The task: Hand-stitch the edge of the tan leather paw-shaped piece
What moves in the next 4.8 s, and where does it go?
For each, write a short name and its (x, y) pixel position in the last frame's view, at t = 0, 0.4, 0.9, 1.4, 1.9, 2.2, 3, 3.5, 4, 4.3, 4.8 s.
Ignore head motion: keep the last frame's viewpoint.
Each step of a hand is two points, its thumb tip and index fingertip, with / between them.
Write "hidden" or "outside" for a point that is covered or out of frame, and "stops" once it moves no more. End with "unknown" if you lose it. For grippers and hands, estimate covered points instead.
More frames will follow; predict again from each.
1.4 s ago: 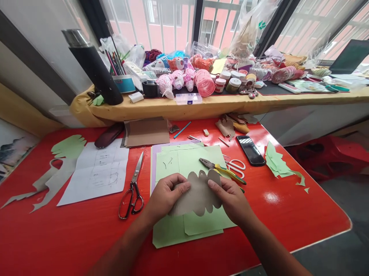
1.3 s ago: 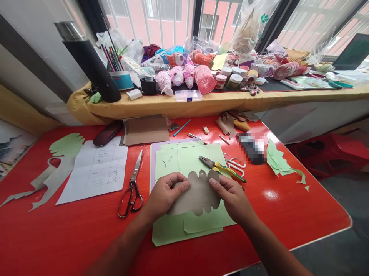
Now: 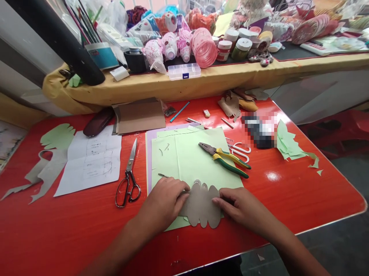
tan paw-shaped leather piece: (199, 205) (203, 202) (199, 182) (198, 180) (198, 180) (198, 180) (196, 183) stops
thin grey metal tool: (164, 176) (170, 167) hidden hidden hidden hidden hidden hidden hidden hidden hidden
left hand: (186, 194)/(188, 195) (198, 185)/(197, 182) (193, 168)/(193, 163) (190, 164)/(190, 165) (190, 163)/(190, 164) (189, 163)/(189, 166) stops
right hand: (213, 197)/(228, 209) (214, 193)/(228, 204) (209, 172)/(217, 183) (211, 170)/(219, 182) (211, 170)/(217, 181) (212, 171)/(217, 182) (196, 164)/(197, 164) (195, 163)/(196, 164) stops

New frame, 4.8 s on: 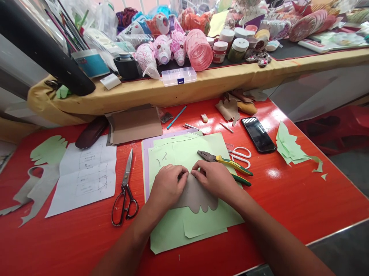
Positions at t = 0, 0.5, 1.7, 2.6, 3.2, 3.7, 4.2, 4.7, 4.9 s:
left hand: (186, 173)/(188, 176) (187, 173)/(188, 177) (187, 175)/(188, 177) (188, 175)/(189, 176) (190, 178)/(189, 176) (190, 180)/(189, 176) (190, 179)/(189, 176) (186, 174)/(188, 176) (186, 174)/(187, 177)

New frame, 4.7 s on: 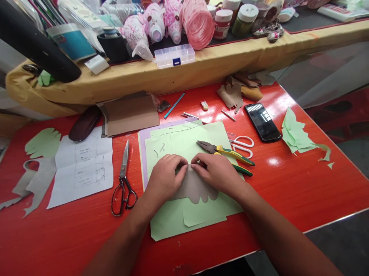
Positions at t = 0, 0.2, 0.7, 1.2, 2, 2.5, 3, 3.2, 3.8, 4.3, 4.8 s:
short pale pink stick: (228, 115) (228, 115) (228, 115) (228, 115) (228, 115) (237, 118) (206, 126) (193, 140) (205, 122) (219, 114) (219, 114)
left hand: (185, 165)/(187, 167) (185, 165)/(186, 168) (186, 165)/(186, 168) (185, 166)/(187, 168) (218, 116)/(221, 117) (239, 114)/(239, 114) (208, 128)/(206, 122) (194, 142)/(193, 134) (208, 123)/(207, 122) (216, 103)/(215, 98) (183, 134)/(184, 128)

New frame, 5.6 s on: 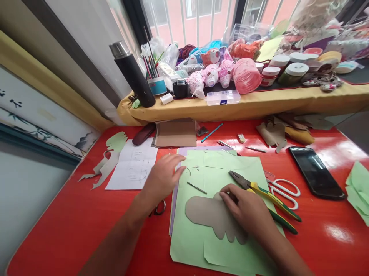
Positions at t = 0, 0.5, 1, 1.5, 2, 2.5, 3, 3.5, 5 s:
tan paw-shaped leather piece: (214, 215) (214, 215) (215, 216) (218, 217) (218, 217) (216, 217) (222, 221) (222, 221) (225, 223)
thin grey metal tool: (197, 188) (199, 189) (196, 178) (198, 177) (198, 180) (201, 186) (207, 200) (207, 204) (215, 209)
left hand: (185, 166)/(187, 160) (197, 187)/(195, 189) (201, 178)/(199, 170) (199, 179)/(201, 174) (199, 182)/(201, 178) (207, 185)/(207, 187) (215, 202)/(221, 202) (214, 204)/(220, 203) (216, 205)/(223, 208)

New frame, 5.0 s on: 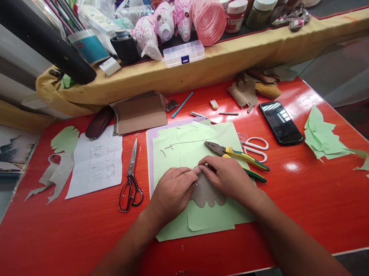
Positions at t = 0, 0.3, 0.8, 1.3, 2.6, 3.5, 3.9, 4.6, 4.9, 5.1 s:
thin grey metal tool: (194, 183) (195, 183) (202, 192) (200, 189) (195, 179) (199, 184) (198, 185) (179, 171) (187, 166) (188, 167)
left hand: (192, 180)/(200, 181) (192, 181)/(200, 179) (194, 185)/(204, 186) (194, 184)/(204, 182) (189, 177)/(198, 174) (189, 180)/(202, 175) (190, 181)/(204, 177) (187, 169)/(191, 168) (191, 166)/(196, 165) (193, 166)/(197, 165)

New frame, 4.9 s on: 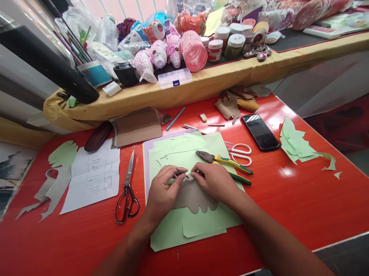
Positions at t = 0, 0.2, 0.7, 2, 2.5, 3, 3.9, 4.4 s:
left hand: (183, 174)/(188, 173) (185, 174)/(189, 172) (187, 175)/(192, 174) (186, 176)/(193, 178) stops

